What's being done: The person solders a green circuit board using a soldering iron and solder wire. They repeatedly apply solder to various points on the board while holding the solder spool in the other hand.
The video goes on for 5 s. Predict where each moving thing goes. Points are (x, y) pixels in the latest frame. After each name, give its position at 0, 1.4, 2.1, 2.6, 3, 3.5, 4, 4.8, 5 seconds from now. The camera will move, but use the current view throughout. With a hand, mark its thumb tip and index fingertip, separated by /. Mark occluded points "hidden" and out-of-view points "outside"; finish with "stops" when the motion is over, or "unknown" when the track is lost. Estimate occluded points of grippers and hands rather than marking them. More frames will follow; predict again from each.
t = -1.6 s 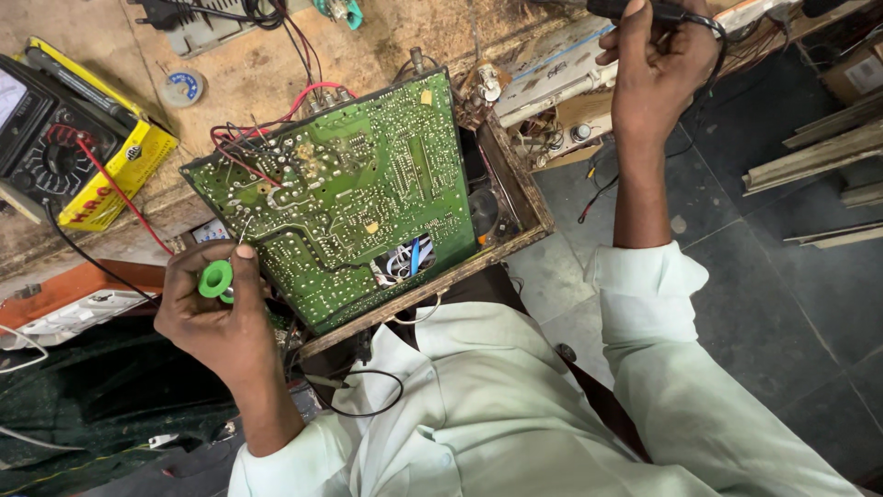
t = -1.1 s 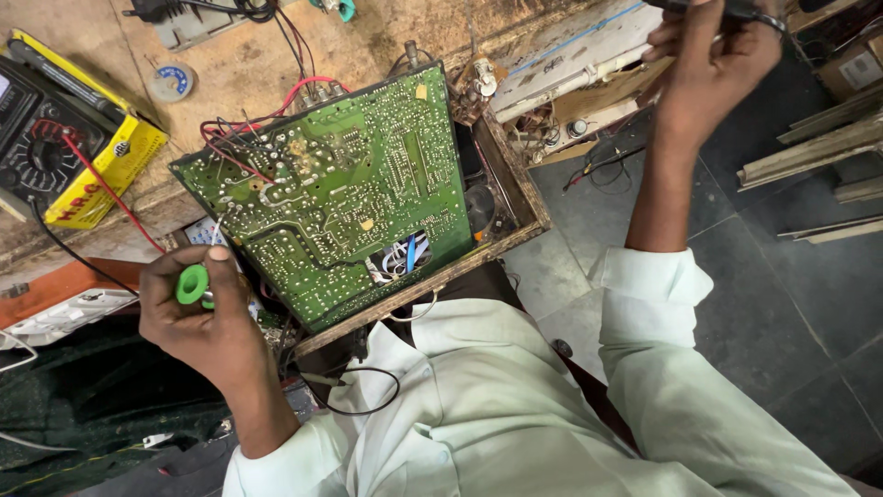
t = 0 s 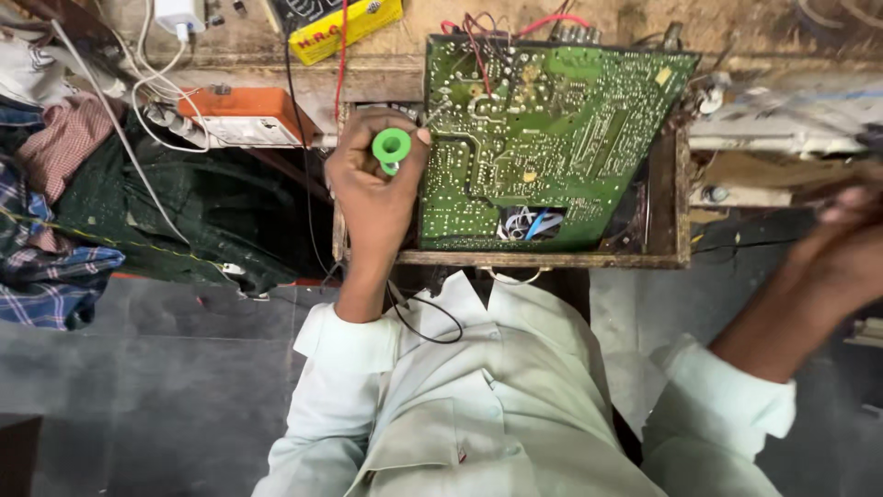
black-handled soldering iron: hidden (584, 106) (554, 37) (547, 32) (566, 49) (592, 73) (588, 73) (577, 152) (560, 153)
green solder wire spool: (390, 146) (405, 127) (405, 125) (406, 124) (392, 138) (378, 146) (382, 143) (472, 247) (476, 256)
left hand: (424, 135)/(409, 134) (427, 117)/(414, 112) (424, 121)/(415, 111) (423, 118)/(414, 109) (413, 125)/(401, 121) (406, 131)/(395, 133) (410, 136)/(399, 132) (506, 253)/(496, 243) (515, 268)/(504, 258)

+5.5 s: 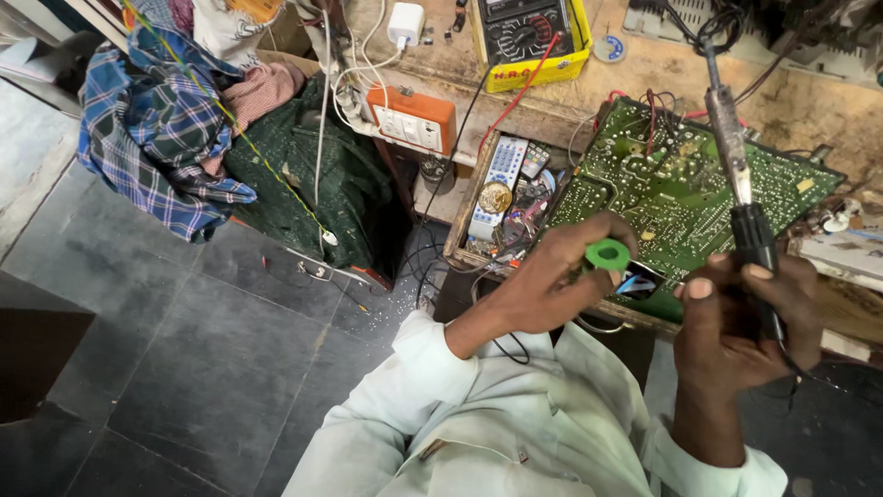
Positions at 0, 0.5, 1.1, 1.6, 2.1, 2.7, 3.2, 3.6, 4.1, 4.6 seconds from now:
black-handled soldering iron: (748, 218) (752, 208) (797, 240) (767, 232) (864, 247) outside (758, 226) (777, 188) (778, 132) (766, 121)
green solder wire spool: (606, 257) (597, 249) (536, 173) (567, 158) (641, 129) (653, 104) (570, 149) (564, 158) stops
left hand: (610, 279)/(627, 257) (621, 270)/(619, 257) (567, 177)/(561, 170) (590, 160)/(584, 153) (633, 151)/(641, 97) (668, 128)/(669, 83) (598, 157)/(596, 143) (594, 168)/(593, 154) (590, 169)/(584, 158) (588, 171)/(581, 157)
right hand: (702, 277)/(749, 275) (701, 272)/(749, 270) (857, 302)/(869, 268) (841, 270)/(825, 254) outside/(860, 298) outside (828, 261)/(809, 249) (855, 217)/(856, 198) (879, 140)/(860, 144) (869, 127)/(847, 136)

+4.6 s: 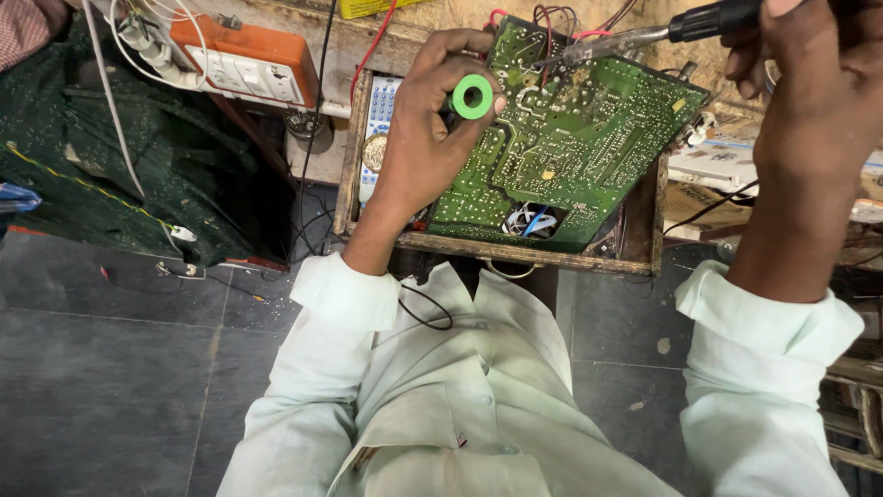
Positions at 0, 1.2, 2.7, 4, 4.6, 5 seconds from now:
black-handled soldering iron: (683, 26) (675, 25) (672, 24) (671, 121) (663, 139) (654, 132)
green solder wire spool: (472, 97) (477, 95) (489, 91) (487, 95) (468, 97) (470, 96)
left hand: (503, 106)/(493, 89) (506, 100)/(494, 84) (514, 94)/(505, 80) (521, 102)/(514, 88) (501, 101)/(495, 93) (505, 102)/(500, 92)
right hand: (785, 24)/(761, 37) (788, 37)/(749, 70) (778, 14)/(742, 49) (728, 146)/(731, 145) (727, 166)/(723, 159) (718, 153)/(706, 150)

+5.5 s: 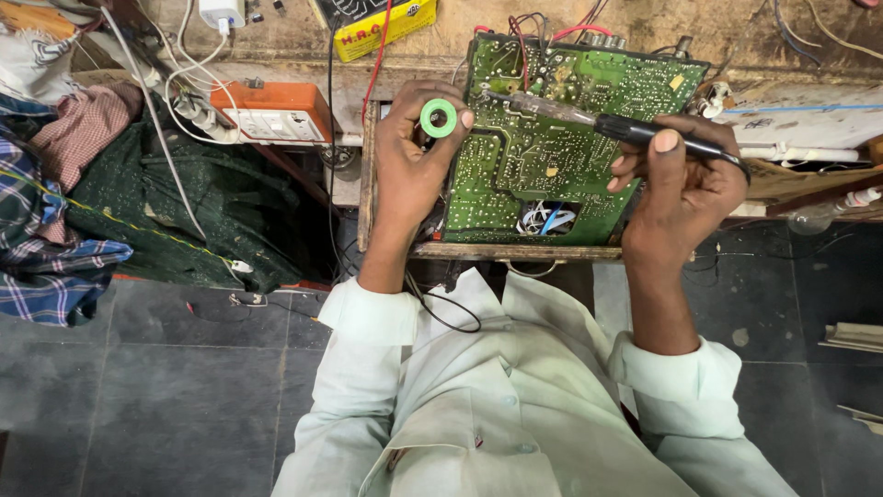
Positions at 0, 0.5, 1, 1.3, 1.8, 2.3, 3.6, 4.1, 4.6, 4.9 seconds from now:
black-handled soldering iron: (606, 126) (608, 126) (608, 114) (609, 103) (610, 107) (610, 109) (609, 128) (577, 166) (550, 185) (554, 184)
green solder wire spool: (437, 117) (439, 117) (439, 114) (440, 115) (441, 113) (444, 111) (429, 116) (407, 128) stops
left hand: (470, 120)/(463, 113) (470, 116)/(462, 111) (470, 113)/(461, 109) (470, 113)/(462, 109) (472, 112)/(463, 107) (475, 110)/(467, 106) (459, 114)/(451, 109) (439, 120)/(433, 120) stops
right hand: (669, 132)/(659, 130) (667, 132)/(659, 128) (671, 116)/(657, 119) (674, 103)/(664, 104) (674, 107)/(663, 108) (675, 107)/(663, 111) (667, 140)/(659, 135) (596, 194)/(620, 175) (563, 222)/(575, 205) (565, 224)/(577, 208)

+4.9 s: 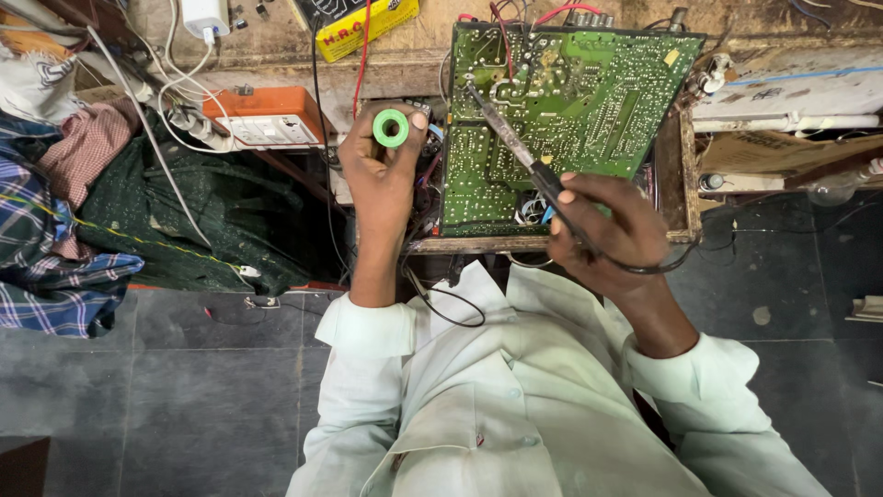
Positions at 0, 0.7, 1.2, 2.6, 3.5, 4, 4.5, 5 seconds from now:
black-handled soldering iron: (541, 175) (546, 168) (549, 170) (641, 215) (660, 199) (616, 139) (589, 115) (594, 112)
green solder wire spool: (389, 128) (391, 130) (392, 133) (523, 210) (505, 235) (386, 157) (386, 148) (387, 145)
left hand: (422, 119)/(416, 121) (423, 121)/(417, 120) (423, 123)/(416, 121) (517, 222)/(537, 206) (541, 236)/(523, 218) (414, 153)/(409, 143) (409, 144)/(405, 134) (411, 142)/(406, 135)
right hand: (556, 215)/(566, 198) (563, 210)/(578, 189) (565, 211)/(581, 190) (636, 286)/(671, 274) (669, 256)/(684, 242) (679, 170)/(680, 141) (653, 118)/(639, 112) (653, 113)/(635, 110)

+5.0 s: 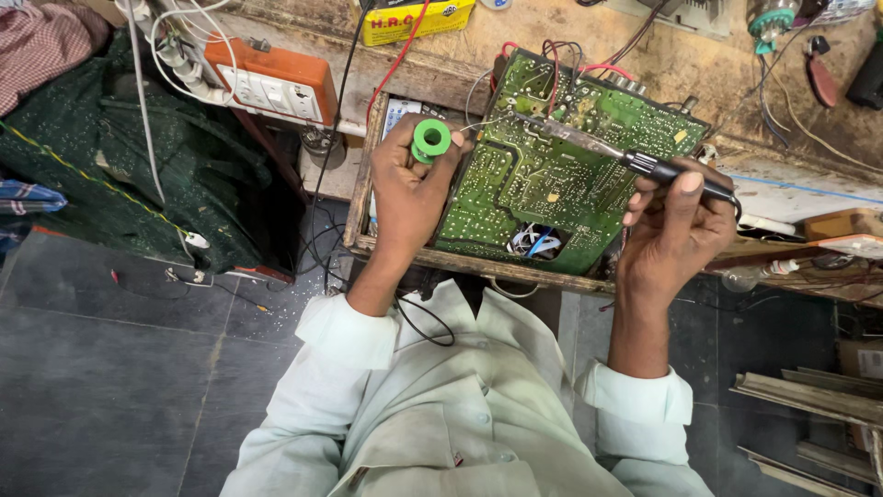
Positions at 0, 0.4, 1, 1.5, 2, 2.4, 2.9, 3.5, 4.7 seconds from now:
black-handled soldering iron: (637, 163) (636, 161) (633, 159) (628, 160) (628, 164) (633, 149) (633, 141) (631, 143) (629, 156)
green solder wire spool: (430, 138) (432, 138) (433, 137) (435, 137) (441, 137) stops
left hand: (456, 142)/(454, 133) (456, 143)/(455, 133) (458, 139)/(455, 135) (461, 137)/(456, 136) (466, 135)/(459, 132) (469, 133)/(462, 129) stops
right hand: (695, 179)/(672, 171) (696, 177)/(674, 167) (690, 172)/(666, 164) (683, 171)/(665, 164) (682, 180)/(665, 168) (694, 157)/(675, 153) (698, 146)/(679, 146) (694, 151)/(677, 148) (689, 170)/(675, 163)

